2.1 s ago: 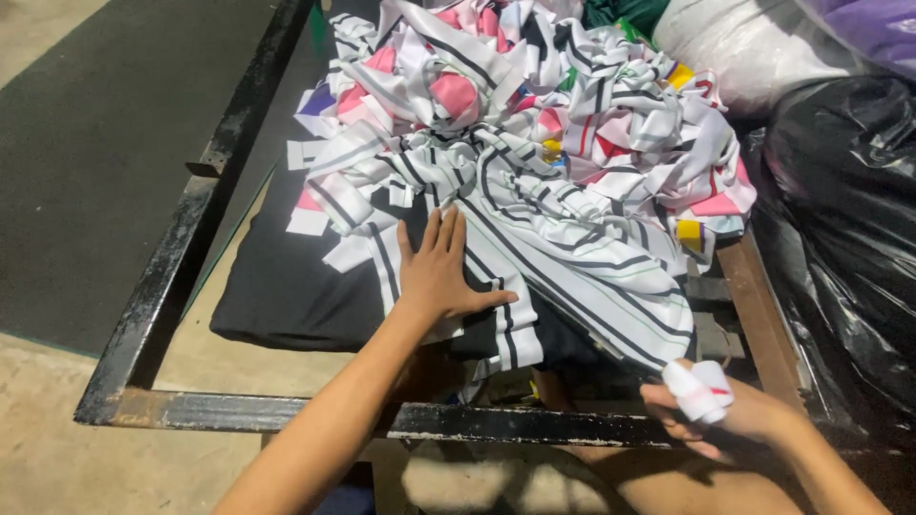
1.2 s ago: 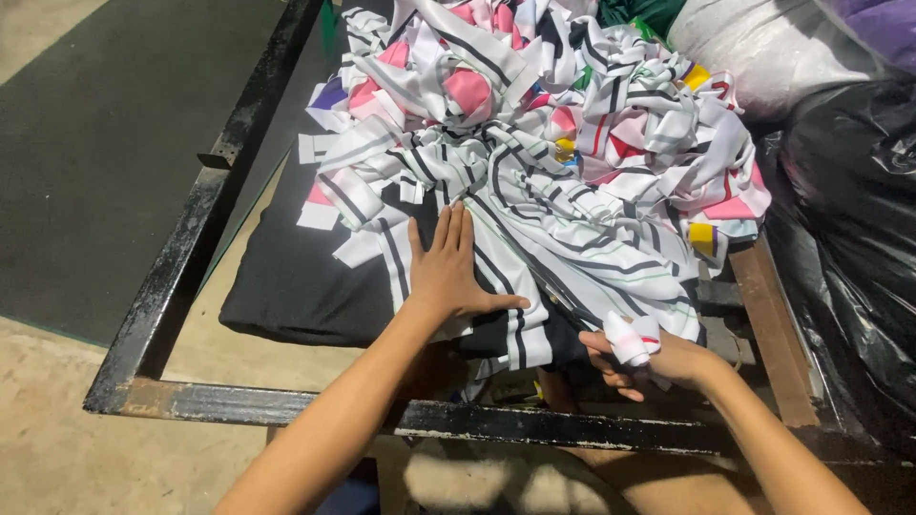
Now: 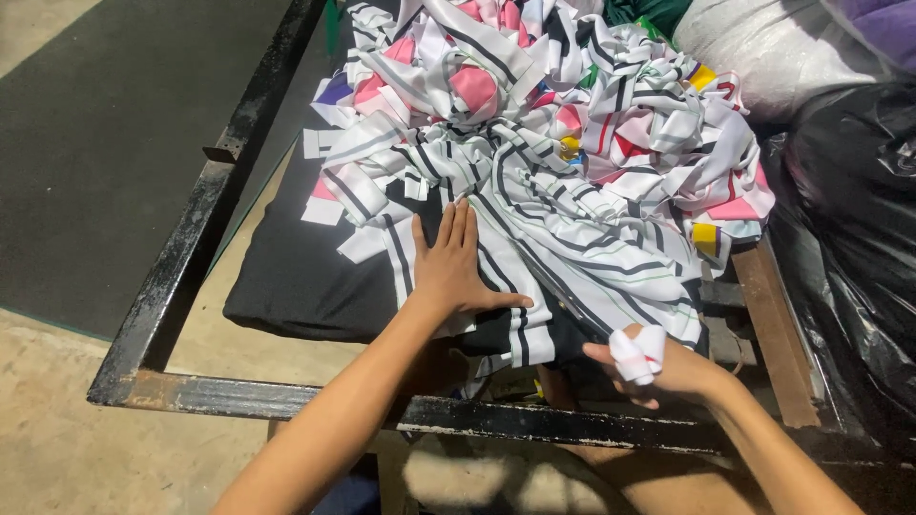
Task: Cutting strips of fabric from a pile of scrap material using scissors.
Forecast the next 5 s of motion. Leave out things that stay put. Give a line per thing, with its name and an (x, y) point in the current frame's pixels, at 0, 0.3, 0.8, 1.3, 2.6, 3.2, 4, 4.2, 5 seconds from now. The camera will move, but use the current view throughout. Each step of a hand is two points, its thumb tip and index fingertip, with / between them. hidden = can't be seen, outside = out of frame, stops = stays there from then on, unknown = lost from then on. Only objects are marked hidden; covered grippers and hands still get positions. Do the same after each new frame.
large scissors with cloth-wrapped handle: (570, 309) (614, 331) (573, 210) (629, 283) (569, 309) (581, 320) (553, 304) (543, 293) (540, 295)
left hand: (530, 308)/(471, 211) (529, 321)/(471, 214) (523, 281)/(476, 204) (537, 287)/(489, 209) (522, 307)/(460, 211) (520, 306)/(459, 209) (514, 299)/(451, 208) stops
right hand: (595, 351)/(619, 384) (655, 383)/(668, 382) (634, 296)/(580, 289) (652, 327)/(662, 357) (592, 351)/(616, 379) (616, 369)/(645, 388) (580, 356)/(589, 362) (565, 332)/(577, 357) (547, 353)/(582, 372)

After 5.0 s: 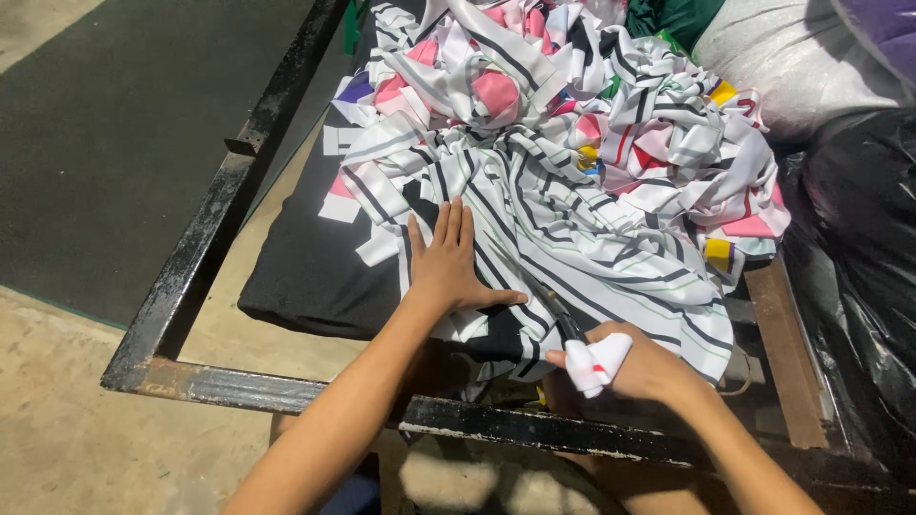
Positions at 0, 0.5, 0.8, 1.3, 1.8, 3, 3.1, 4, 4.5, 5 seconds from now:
large scissors with cloth-wrapped handle: (551, 300) (555, 304) (557, 303) (616, 328) (585, 177) (644, 351) (640, 351) (624, 320) (622, 320) (610, 311)
white fabric piece with black stripes: (587, 255) (589, 255) (589, 255) (592, 248) (570, 238) (600, 261) (601, 261) (596, 247) stops
left hand: (526, 304)/(467, 210) (526, 302)/(466, 210) (525, 303)/(466, 208) (523, 309)/(466, 207) (525, 280)/(489, 210) (557, 300)/(511, 217) stops
right hand: (556, 358)/(590, 380) (561, 378)/(584, 354) (569, 383)/(594, 346) (636, 402)/(674, 392) (598, 236)/(570, 251) (686, 411)/(714, 431) (677, 398)/(706, 418) (653, 375)/(700, 371) (662, 382)/(705, 373) (641, 361)/(687, 359)

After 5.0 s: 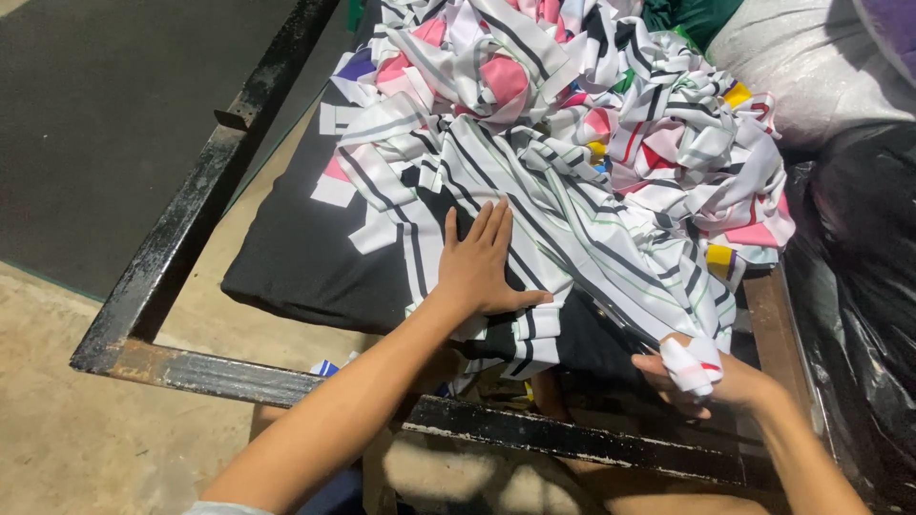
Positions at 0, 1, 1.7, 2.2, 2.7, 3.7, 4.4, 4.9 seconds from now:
large scissors with cloth-wrapped handle: (608, 312) (597, 313) (590, 299) (581, 287) (583, 294) (625, 328) (641, 239) (611, 340)
left hand: (551, 299)/(510, 207) (552, 302)/(509, 208) (552, 304)/(507, 209) (549, 306)/(506, 208) (548, 306)/(505, 204) (541, 311)/(507, 206) (520, 290)/(500, 207) (538, 287)/(497, 201)
right hand: (636, 364)/(683, 365) (615, 359)/(666, 384) (610, 347)/(647, 382) (597, 341)/(636, 371) (597, 374)/(616, 340) (650, 398)/(692, 398) (623, 296)/(638, 319) (639, 389)/(671, 413)

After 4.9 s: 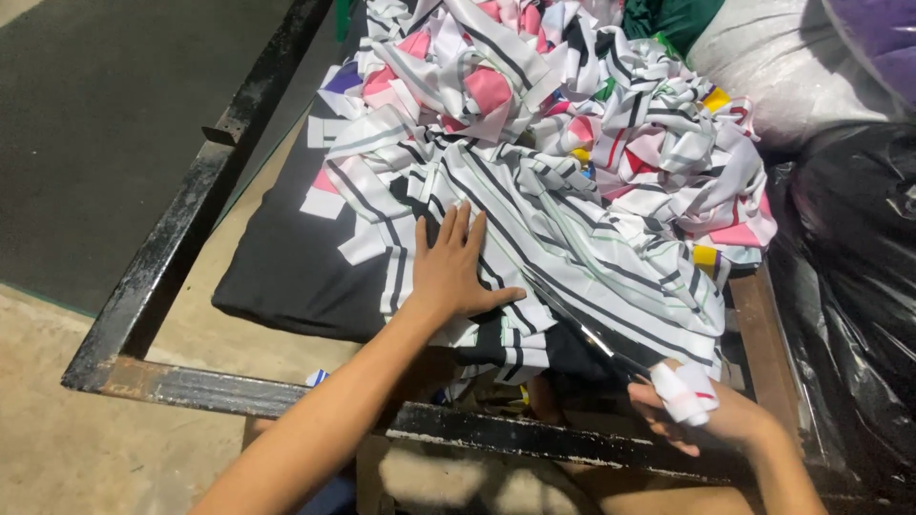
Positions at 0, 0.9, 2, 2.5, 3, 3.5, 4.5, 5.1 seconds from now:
large scissors with cloth-wrapped handle: (598, 343) (555, 318) (544, 306) (552, 312) (540, 299) (543, 302) (551, 311) (633, 208)
left hand: (525, 293)/(483, 209) (525, 306)/(480, 214) (525, 308)/(473, 217) (523, 309)/(473, 218) (523, 309)/(473, 217) (522, 314)/(471, 217) (521, 316)/(470, 214) (511, 280)/(462, 206)
right hand: (627, 390)/(658, 414) (567, 367)/(615, 383) (555, 351)/(593, 395) (564, 356)/(604, 399) (547, 347)/(588, 385) (553, 367)/(595, 390) (552, 377)/(613, 389) (624, 266)/(608, 298)

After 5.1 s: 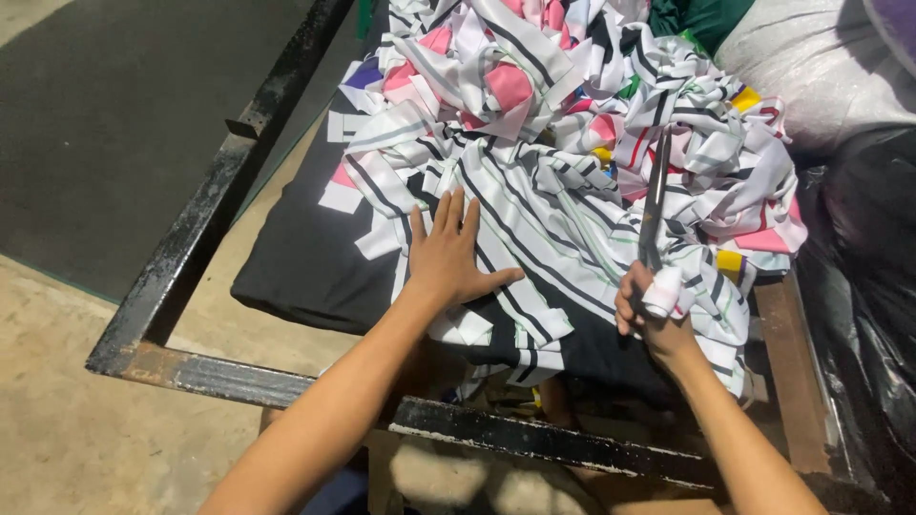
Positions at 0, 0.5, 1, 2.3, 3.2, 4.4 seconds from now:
large scissors with cloth-wrapped handle: (653, 207) (701, 268) (618, 358) (644, 330) (651, 313) (678, 311)
white fabric piece with black stripes: (580, 250) (607, 263) (609, 274) (632, 269) (613, 246) (618, 268)
narrow striped fabric strips: hidden (539, 329) (541, 331) (538, 317) (405, 156) (420, 162)
left hand: (524, 278)/(476, 202) (550, 293)/(519, 239) (539, 304)/(510, 215) (541, 303)/(522, 216) (432, 195)/(423, 155) (530, 282)/(523, 243)
right hand: (641, 267)/(623, 299) (676, 312)/(693, 352) (654, 418)/(693, 420) (643, 397)/(706, 414) (654, 376)/(710, 407) (695, 345)/(667, 340)

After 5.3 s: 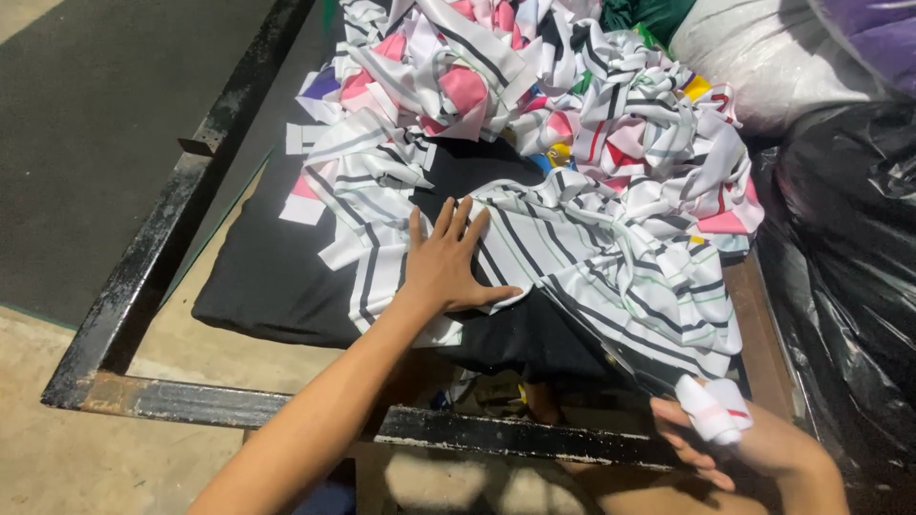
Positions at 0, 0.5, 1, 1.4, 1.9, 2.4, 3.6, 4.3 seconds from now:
large scissors with cloth-wrapped handle: (615, 359) (581, 333) (572, 330) (571, 332) (562, 321) (564, 323) (555, 315) (544, 298)
right hand: (646, 405)/(681, 445) (610, 385)/(651, 415) (591, 386)/(646, 397) (591, 385)/(644, 397) (581, 375)/(628, 390) (584, 375)/(624, 395) (572, 357)/(605, 393) (555, 346)/(587, 385)

